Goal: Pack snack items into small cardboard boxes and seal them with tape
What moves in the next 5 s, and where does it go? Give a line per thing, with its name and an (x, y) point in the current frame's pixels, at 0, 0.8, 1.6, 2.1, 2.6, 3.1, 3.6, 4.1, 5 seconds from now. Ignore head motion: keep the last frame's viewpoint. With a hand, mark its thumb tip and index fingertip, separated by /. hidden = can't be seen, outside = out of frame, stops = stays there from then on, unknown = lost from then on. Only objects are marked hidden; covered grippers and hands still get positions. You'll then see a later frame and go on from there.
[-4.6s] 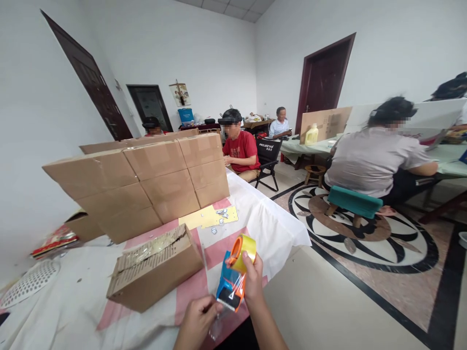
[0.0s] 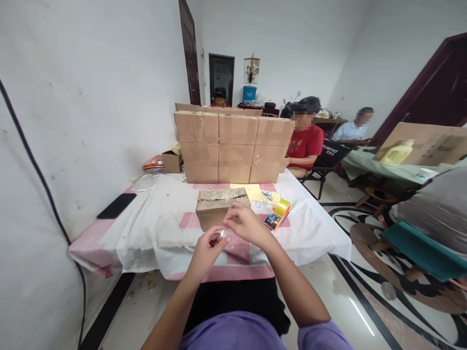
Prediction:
small cardboard box with printed flaps: (221, 206) (221, 206) (221, 206) (221, 206) (221, 206) (223, 204) (227, 208) (277, 171) (308, 175)
strip of clear tape: (222, 233) (224, 192) (228, 179) (228, 183) (228, 193) (228, 193) (232, 197) (282, 166) (312, 166)
left hand: (230, 237)/(227, 233) (226, 208)/(228, 199) (227, 211)/(231, 207) (228, 209)/(226, 195) (228, 210)/(231, 203) (226, 210)/(231, 206) (222, 214)/(224, 203) (218, 222)/(214, 214) (218, 227)/(215, 220)
right hand: (224, 222)/(224, 227) (222, 190)/(225, 193) (230, 176)/(233, 181) (229, 183)/(231, 188) (229, 195)/(231, 195) (243, 193)/(242, 189) (240, 229)/(256, 199) (278, 196)/(310, 176) (306, 184)/(335, 177)

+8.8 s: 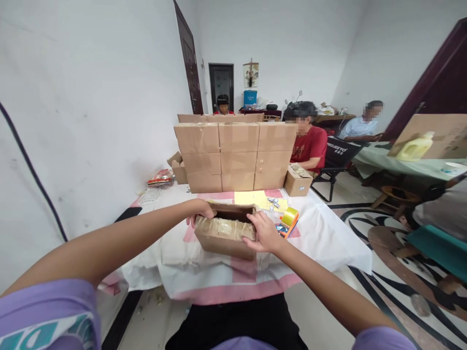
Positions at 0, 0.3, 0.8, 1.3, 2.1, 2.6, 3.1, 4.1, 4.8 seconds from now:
small cardboard box with tape-covered flaps: (226, 230) (231, 228) (232, 229) (234, 230) (239, 225) (239, 225) (237, 226) (233, 230) (233, 230)
red and white snack packet: (161, 177) (161, 177) (161, 177) (161, 177) (161, 177) (160, 174) (142, 168) (229, 221) (225, 223)
left hand: (221, 214)/(218, 214) (207, 216)/(206, 214) (218, 228)/(219, 218) (221, 235)/(226, 227) (170, 225)/(171, 222) (173, 182)/(168, 184) (131, 164)/(131, 159) (208, 226)/(213, 227) (208, 232)/(228, 221)
right hand: (244, 238)/(245, 215) (264, 231)/(259, 223) (257, 217)/(251, 203) (248, 231)/(242, 207) (270, 198)/(266, 204) unknown

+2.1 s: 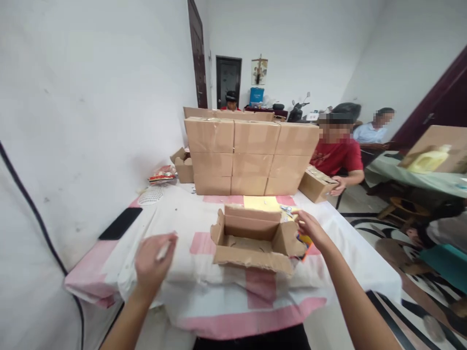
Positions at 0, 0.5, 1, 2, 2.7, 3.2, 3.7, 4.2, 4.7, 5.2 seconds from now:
red and white snack packet: (163, 174) (163, 169) (151, 165) (265, 251) (259, 253) (269, 252) (292, 253) (305, 275) stops
left hand: (178, 239)/(180, 235) (177, 181)/(172, 182) (134, 162)/(134, 155) (225, 243)/(231, 244) (225, 250)/(247, 236) (234, 246)/(240, 238) (267, 232)/(270, 227) (255, 218)/(257, 207) (251, 237)/(245, 244) (223, 249)/(225, 243)

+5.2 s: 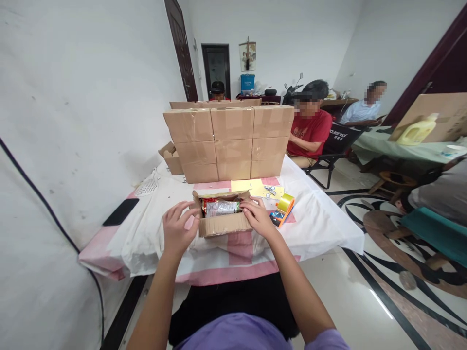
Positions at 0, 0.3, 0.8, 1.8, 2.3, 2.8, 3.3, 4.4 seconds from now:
orange and blue tape dispenser: (282, 209) (282, 209) (282, 209) (282, 209) (282, 209) (279, 209) (278, 210) (273, 192)
small cardboard box with tape-covered flaps: (223, 214) (222, 213) (224, 213) (226, 211) (229, 215) (230, 204) stops
left hand: (199, 217)/(201, 213) (224, 233)/(233, 220) (202, 217)/(203, 207) (201, 208)/(194, 195) (217, 212)/(222, 201) (230, 220)/(228, 204) (229, 219)/(230, 206) (234, 201)/(230, 191)
right hand: (244, 210)/(237, 208) (245, 208)/(238, 207) (240, 209)/(237, 198) (251, 191)/(249, 184) (251, 200)/(247, 200) (285, 205)/(293, 203) (280, 207)/(279, 206) (277, 184)/(270, 188)

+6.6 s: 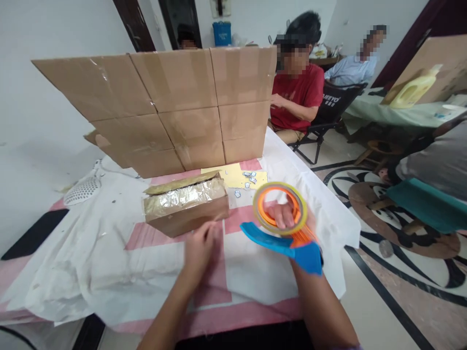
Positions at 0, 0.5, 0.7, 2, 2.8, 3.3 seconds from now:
orange and blue tape dispenser: (283, 227) (255, 213) (252, 222) (264, 207) stops
strip of clear tape: hidden hidden hidden (281, 194) (229, 227) (232, 195)
left hand: (222, 233)/(226, 238) (243, 220)/(222, 188) (252, 217)/(233, 186) (207, 219)/(188, 194) (227, 231)/(222, 210) (195, 209)/(196, 194)
right hand: (296, 196)/(283, 206) (269, 194)/(259, 201) (270, 201)/(253, 204) (275, 190)/(277, 189) (237, 219)/(236, 223) (234, 203)/(236, 208)

